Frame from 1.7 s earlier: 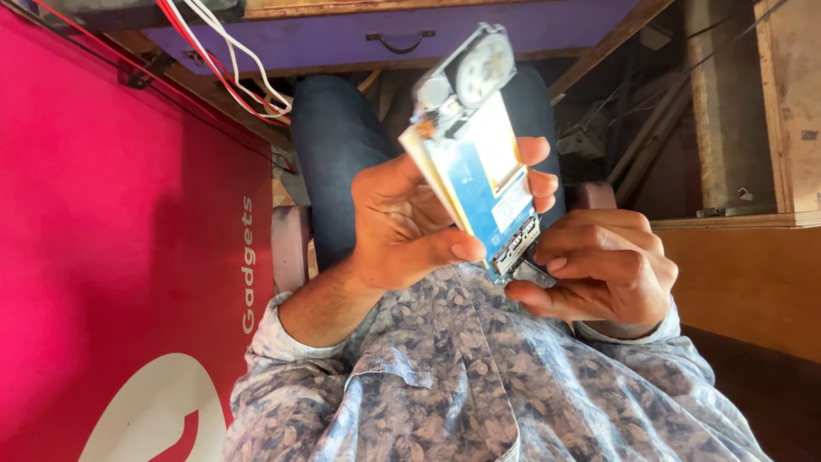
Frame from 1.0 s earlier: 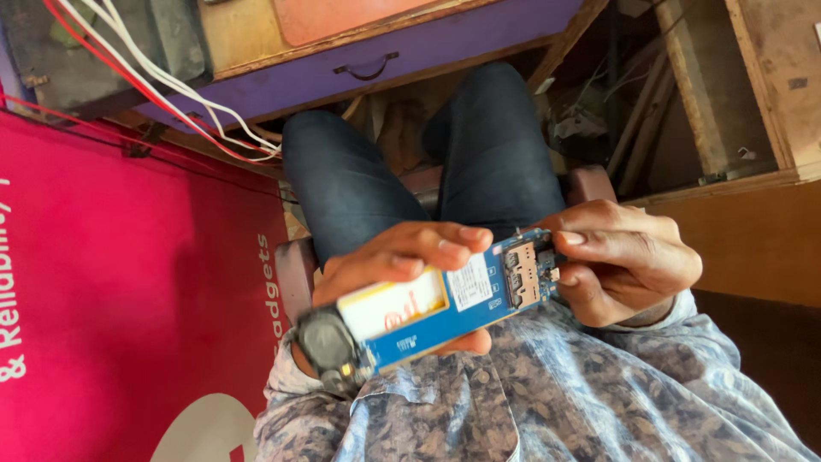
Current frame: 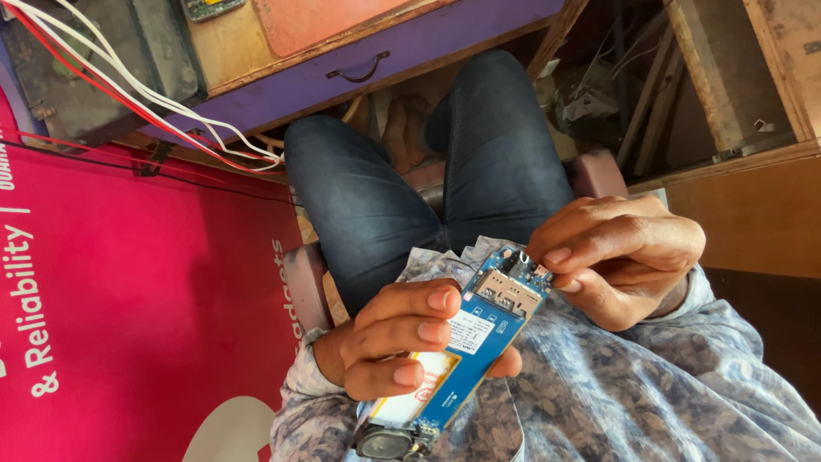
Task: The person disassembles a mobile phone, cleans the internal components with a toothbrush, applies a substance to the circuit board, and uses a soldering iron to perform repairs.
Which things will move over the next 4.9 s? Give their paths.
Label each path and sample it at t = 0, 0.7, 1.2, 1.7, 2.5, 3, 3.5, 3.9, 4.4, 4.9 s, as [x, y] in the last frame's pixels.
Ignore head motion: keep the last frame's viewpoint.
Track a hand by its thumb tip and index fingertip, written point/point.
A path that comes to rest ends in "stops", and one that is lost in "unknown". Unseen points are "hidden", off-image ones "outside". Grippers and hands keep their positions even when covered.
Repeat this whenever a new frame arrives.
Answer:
blue phone circuit board with attached screen: [455, 352] [465, 356] [463, 354] [466, 356] [473, 363] [467, 358] stops
left hand: [522, 373]/[417, 354] [525, 374]/[426, 353] [521, 370]/[430, 335] [524, 377]/[429, 355] [536, 374]/[444, 371] [528, 377]/[433, 361] [526, 379]/[429, 346] [528, 381]/[438, 356] stops

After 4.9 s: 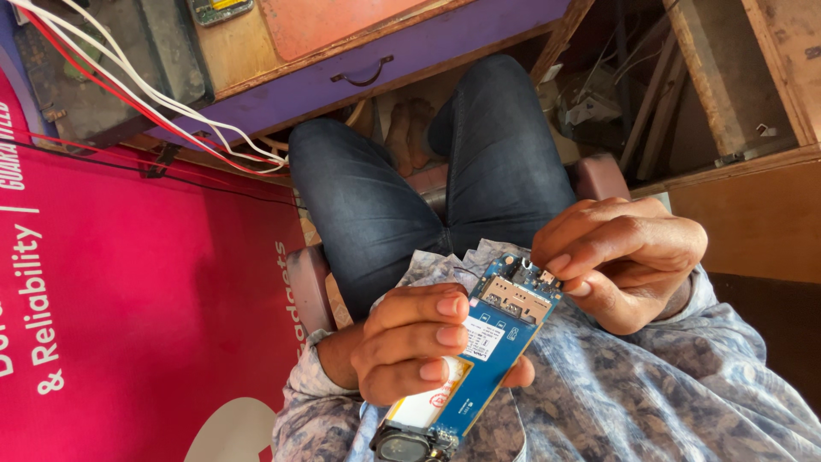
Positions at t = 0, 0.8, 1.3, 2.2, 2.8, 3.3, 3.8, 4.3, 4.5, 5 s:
blue phone circuit board with attached screen: [471, 359] [475, 362] [471, 355] [470, 360] [478, 366] [478, 367] [463, 352] [418, 227] [376, 144] [417, 114]
left hand: [533, 380]/[442, 354] [538, 368]/[448, 362] [528, 375]/[442, 356] [527, 383]/[438, 353] [537, 377]/[452, 370] [541, 378]/[461, 373] [521, 370]/[437, 341] [455, 267]/[380, 178] [369, 187]/[365, 91] [390, 123]/[414, 98]
right hand: [572, 277]/[566, 257] [567, 274]/[561, 254] [571, 275]/[565, 255] [572, 278]/[566, 258] [571, 277]/[566, 260] [570, 273]/[563, 257] [566, 265]/[562, 249] [533, 178]/[522, 173] [503, 126]/[482, 135] [436, 124]/[426, 101]

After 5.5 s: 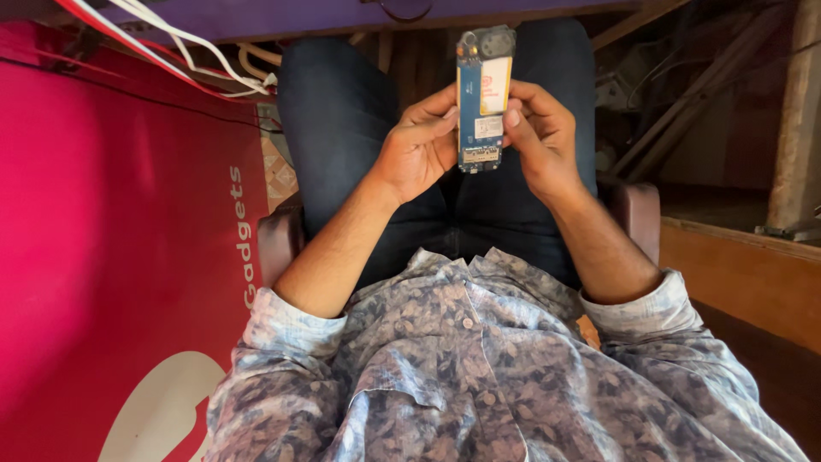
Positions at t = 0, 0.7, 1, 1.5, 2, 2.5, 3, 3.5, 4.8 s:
left hand: [454, 107]/[486, 78] [451, 104]/[489, 80] [453, 110]/[488, 83] [452, 117]/[488, 90] [454, 125]/[487, 88] stops
right hand: [508, 111]/[496, 89] [505, 124]/[501, 80] [510, 128]/[506, 81] stops

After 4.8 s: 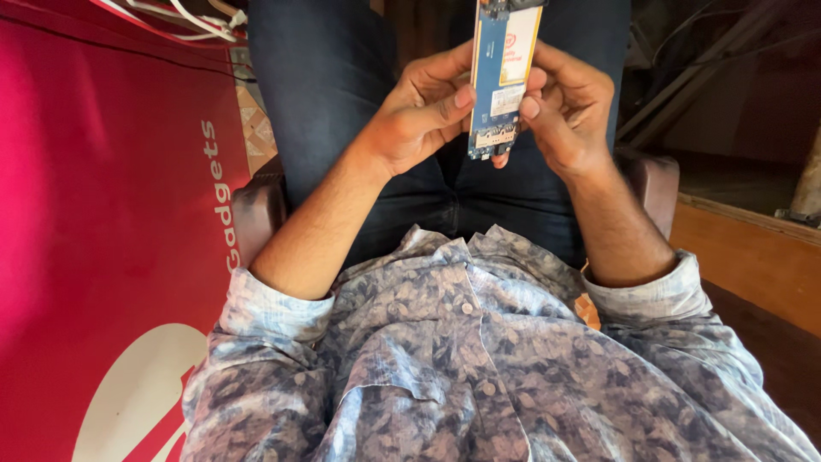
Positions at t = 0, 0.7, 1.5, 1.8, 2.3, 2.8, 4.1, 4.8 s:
blue phone circuit board with attached screen: [503, 72] [503, 56] [512, 60] [514, 57] [512, 60] [507, 68] [489, 64] [491, 65]
left hand: [467, 95]/[507, 50] [488, 79]/[477, 21] [488, 83]/[492, 44] [486, 85]/[491, 67] [487, 91]/[493, 62] [485, 96]/[502, 67] [463, 75]/[467, 25] [462, 76]/[471, 26]
right hand: [526, 97]/[521, 39] [508, 79]/[508, 39] [513, 72]/[520, 55] [530, 59]/[522, 57] [540, 55]/[520, 57] [529, 54]/[553, 4] [510, 124]/[506, 114] [510, 120]/[512, 113]

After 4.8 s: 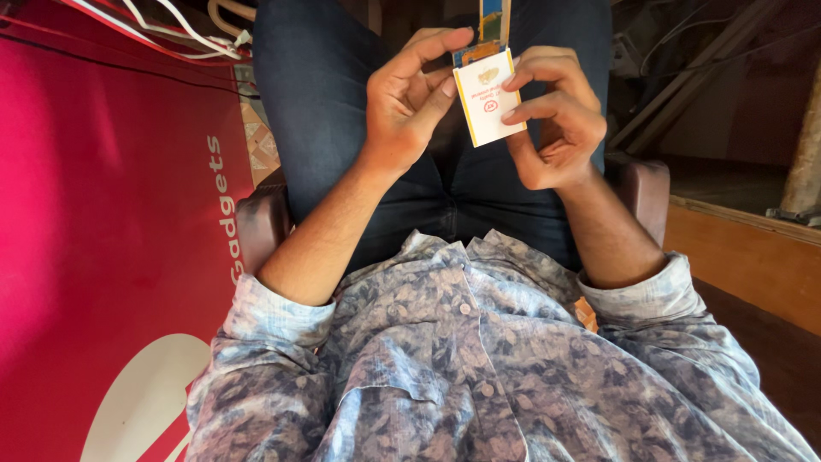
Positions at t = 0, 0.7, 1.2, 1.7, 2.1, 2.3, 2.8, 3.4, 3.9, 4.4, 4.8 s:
blue phone circuit board with attached screen: [488, 72] [484, 70] [482, 69] [483, 72] [494, 69] [506, 64] [514, 63] [507, 79] [497, 77] stops
left hand: [459, 83]/[467, 35] [457, 77]/[462, 41] [454, 79]/[460, 45] [453, 78]/[460, 42] [459, 85]/[469, 47] [465, 92]/[482, 56] [473, 98]/[484, 54] [478, 95]/[486, 77] [475, 94]/[479, 77] [480, 99]/[483, 84] [476, 98]/[480, 88]
right hand: [507, 126]/[508, 118] [503, 127]/[502, 122] [499, 125]/[490, 128] [500, 136]/[494, 119] [499, 120]/[513, 100] [522, 101]/[534, 80] [540, 73]/[601, 11] [536, 61]/[539, 40] [523, 72]/[521, 56] [520, 75]/[519, 66] [515, 79]/[516, 68]

